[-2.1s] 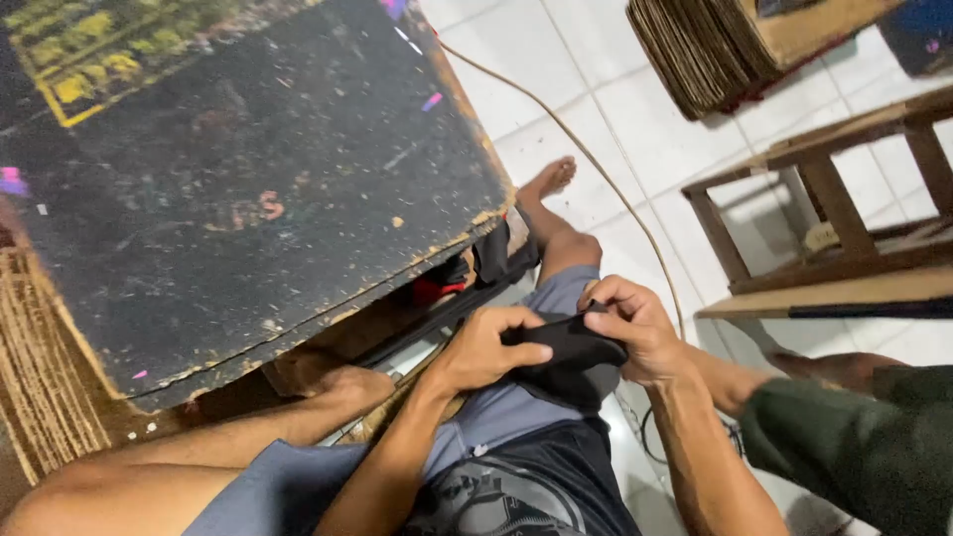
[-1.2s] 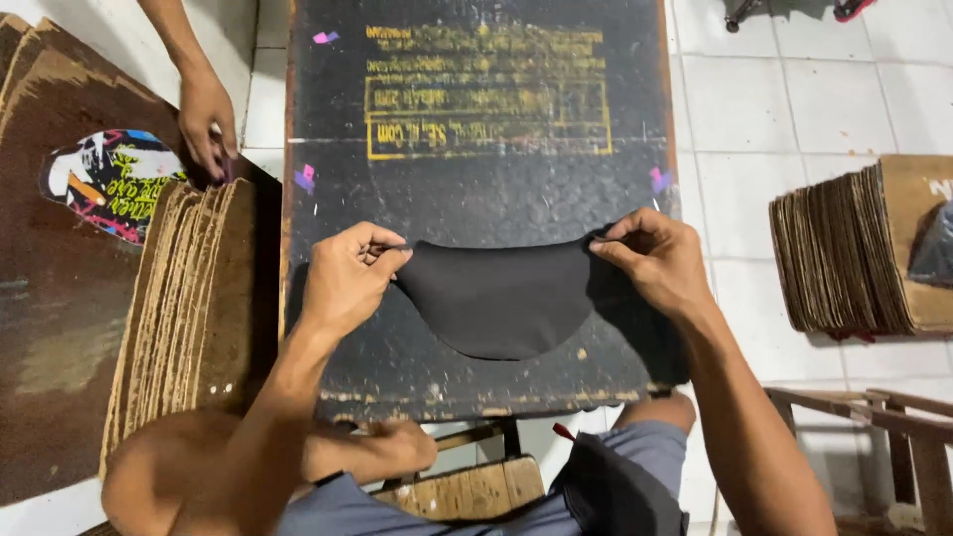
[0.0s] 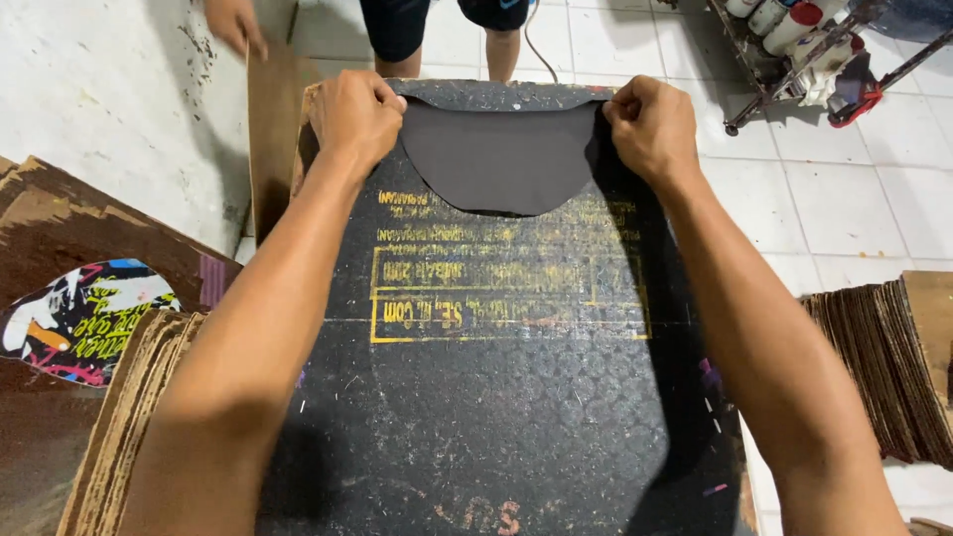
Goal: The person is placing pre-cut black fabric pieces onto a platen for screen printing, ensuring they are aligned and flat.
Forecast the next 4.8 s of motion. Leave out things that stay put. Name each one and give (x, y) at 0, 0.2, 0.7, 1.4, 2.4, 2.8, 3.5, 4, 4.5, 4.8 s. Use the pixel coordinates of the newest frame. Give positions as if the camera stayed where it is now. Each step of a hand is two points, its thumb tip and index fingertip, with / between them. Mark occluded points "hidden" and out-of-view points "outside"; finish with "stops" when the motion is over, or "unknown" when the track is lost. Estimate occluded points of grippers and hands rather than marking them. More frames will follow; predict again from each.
black fabric piece: hidden hidden hidden outside outside outside outside (497, 493) (501, 510) (501, 510)
left hand: (394, 98)/(402, 115) (497, 153)/(471, 116) (585, 285)/(539, 212) outside outside outside outside/(397, 513) (382, 438)/(377, 429) outside/(465, 457) (461, 516)/(398, 424)
right hand: (614, 109)/(611, 113) (512, 182)/(523, 127) (582, 169)/(608, 136) outside outside outside (638, 535)/(639, 529) (624, 426)/(631, 423) outside/(536, 452) (590, 490)/(607, 407)

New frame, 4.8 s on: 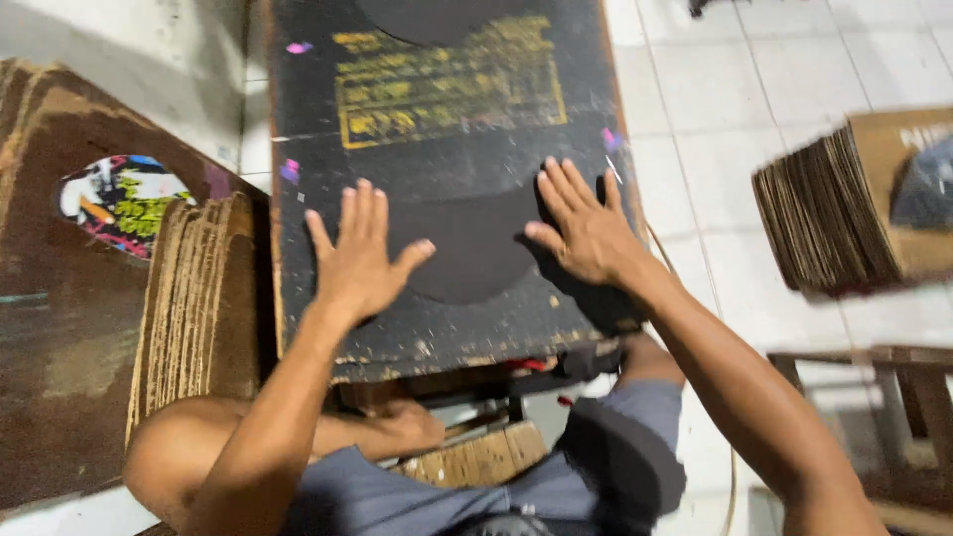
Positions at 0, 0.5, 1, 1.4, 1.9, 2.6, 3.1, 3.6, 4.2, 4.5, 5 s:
black fabric piece: hidden (621, 472) (621, 472) (627, 475) (651, 462) (453, 208) (440, 54) outside (418, 7) stops
left hand: (431, 240)/(380, 197) (580, 486)/(575, 455) (660, 506)/(659, 481) (652, 504)/(654, 480) (633, 451)/(635, 445) (360, 180)/(357, 169) (352, 13)/outside outside (470, 52)/outside (467, 150)/(444, 103) (614, 489)/(614, 443)
right hand: (528, 228)/(540, 177) (686, 479)/(681, 484) (696, 490)/(695, 488) (689, 486)/(688, 484) (718, 483)/(716, 486) (552, 143)/(543, 124) outside outside outside (717, 203)/(745, 178) (675, 474)/(676, 474)

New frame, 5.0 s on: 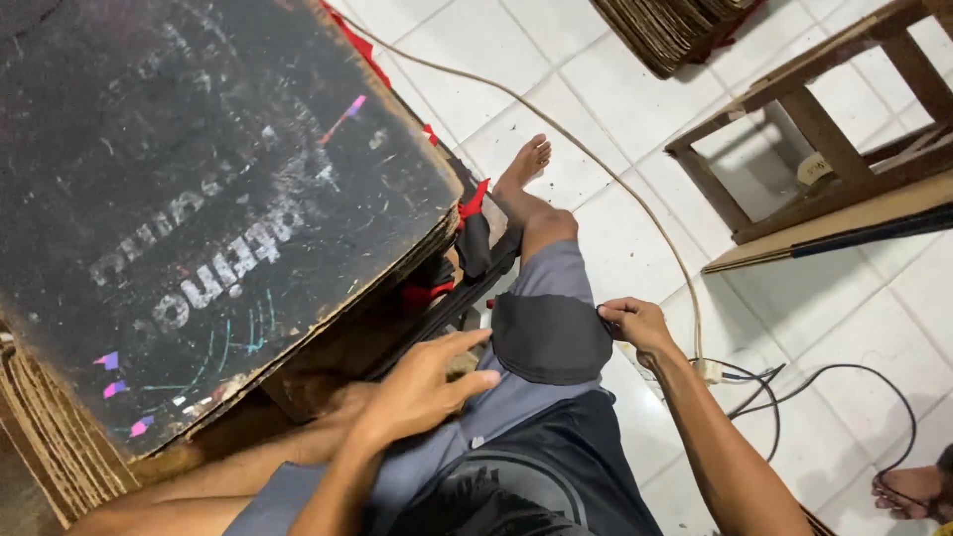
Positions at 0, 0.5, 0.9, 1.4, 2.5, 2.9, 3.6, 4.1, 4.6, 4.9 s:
black fabric piece: (551, 337) (554, 317) (374, 358) (252, 322) (218, 242) (218, 242) (218, 242) hidden hidden hidden
left hand: (495, 377)/(491, 331) (544, 307)/(544, 286) (320, 350)/(317, 342) (164, 333)/(151, 322) (146, 247)/(98, 226) (171, 263)/(84, 249) (579, 346)/(577, 320) (589, 312)/(593, 280) (601, 313)/(588, 307) (592, 307)/(591, 307)
right hand: (601, 311)/(602, 310) (551, 299)/(551, 263) (439, 322)/(426, 291) (332, 214)/(314, 204) (243, 227)/(207, 171) (288, 173)/(273, 102) (601, 320)/(612, 306) (602, 312)/(610, 290) (599, 318)/(605, 289) (599, 322)/(602, 297)

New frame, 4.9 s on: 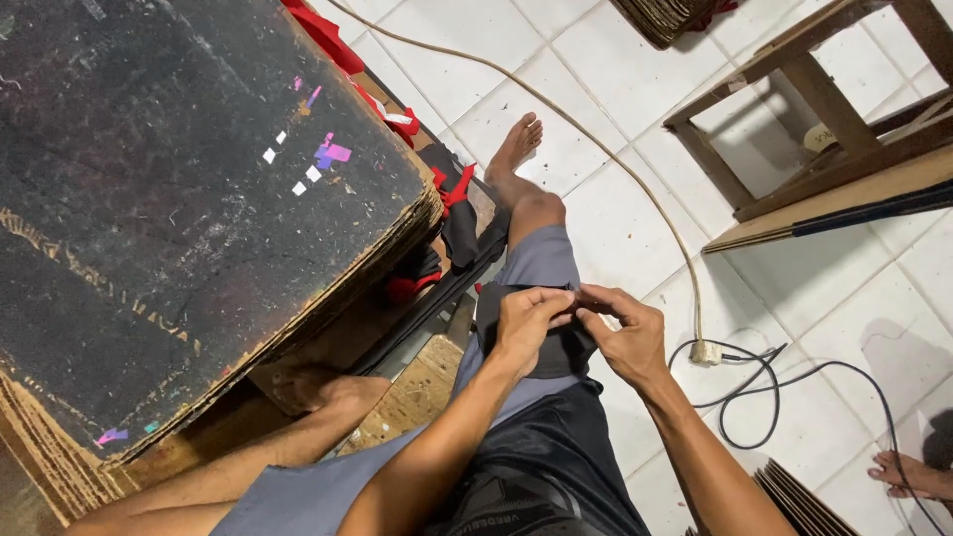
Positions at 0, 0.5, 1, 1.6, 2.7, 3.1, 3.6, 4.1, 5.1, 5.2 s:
black fabric piece: (554, 333) (566, 317) (481, 356) (165, 298) (183, 253) (150, 222) outside outside outside outside
left hand: (572, 296)/(573, 296) (557, 296)/(559, 297) (464, 349)/(470, 283) (67, 348)/(35, 305) (104, 279)/(75, 262) (17, 250)/outside outside outside (52, 133)/(41, 96) (153, 278)/(167, 202)
right hand: (579, 312)/(581, 286) (619, 292)/(623, 281) (497, 351)/(461, 324) (210, 169)/(205, 160) (204, 120)/(184, 107) (193, 79)/(183, 68) outside outside (432, 19)/outside (566, 155)/(575, 144)

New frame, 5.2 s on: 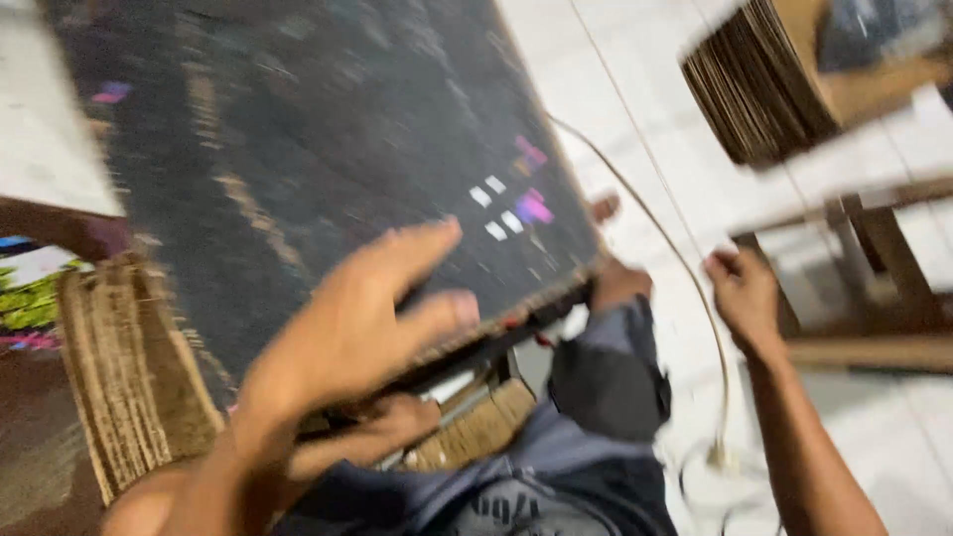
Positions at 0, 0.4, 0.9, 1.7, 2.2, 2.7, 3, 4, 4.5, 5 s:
black fabric piece: (608, 390) (608, 390) (606, 408) (459, 439) (461, 417) (407, 324) (389, 275) (373, 246) stops
left hand: (468, 306)/(453, 232) (654, 442)/(645, 403) (627, 371)/(622, 373) (510, 522)/(496, 531) (333, 452)/(336, 455) (308, 334)/(295, 319) (269, 270)/(261, 264) (380, 268)/(304, 221) (508, 364)/(444, 293) (659, 443)/(656, 407)
right hand: (708, 260)/(716, 252) (677, 390)/(676, 396) (640, 398)/(639, 396) (494, 505)/(462, 457) (580, 397)/(551, 387) (479, 241)/(473, 234) (465, 180)/(468, 174) (409, 233)/(410, 162) (670, 259)/(692, 233) (667, 403)/(670, 399)

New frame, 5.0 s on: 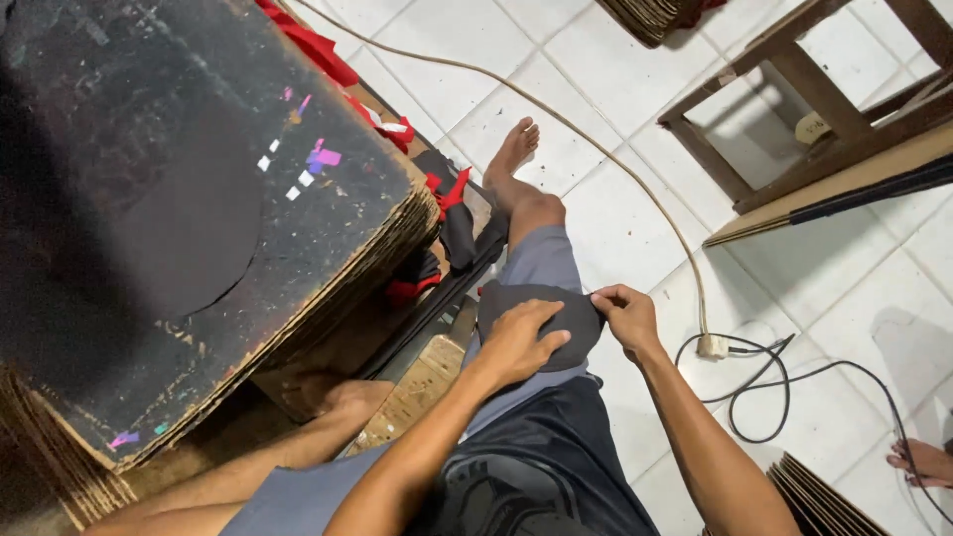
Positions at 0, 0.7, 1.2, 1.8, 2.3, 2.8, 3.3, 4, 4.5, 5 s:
black fabric piece: (548, 323) (529, 325) (283, 285) (108, 130) outside outside stops
black fabric piece: hidden hidden hidden hidden hidden hidden hidden (501, 312) (516, 300) (225, 386)
left hand: (565, 336)/(561, 304) (450, 356)/(458, 343) (125, 374)/(139, 362) outside outside outside outside (422, 372)/(421, 329) (537, 317)/(512, 267) (234, 352)/(235, 362)
right hand: (593, 298)/(596, 293) (585, 280)/(590, 262) (292, 179)/(282, 146) outside outside outside outside (583, 289)/(584, 290) (526, 293)/(532, 269) (376, 312)/(360, 315)

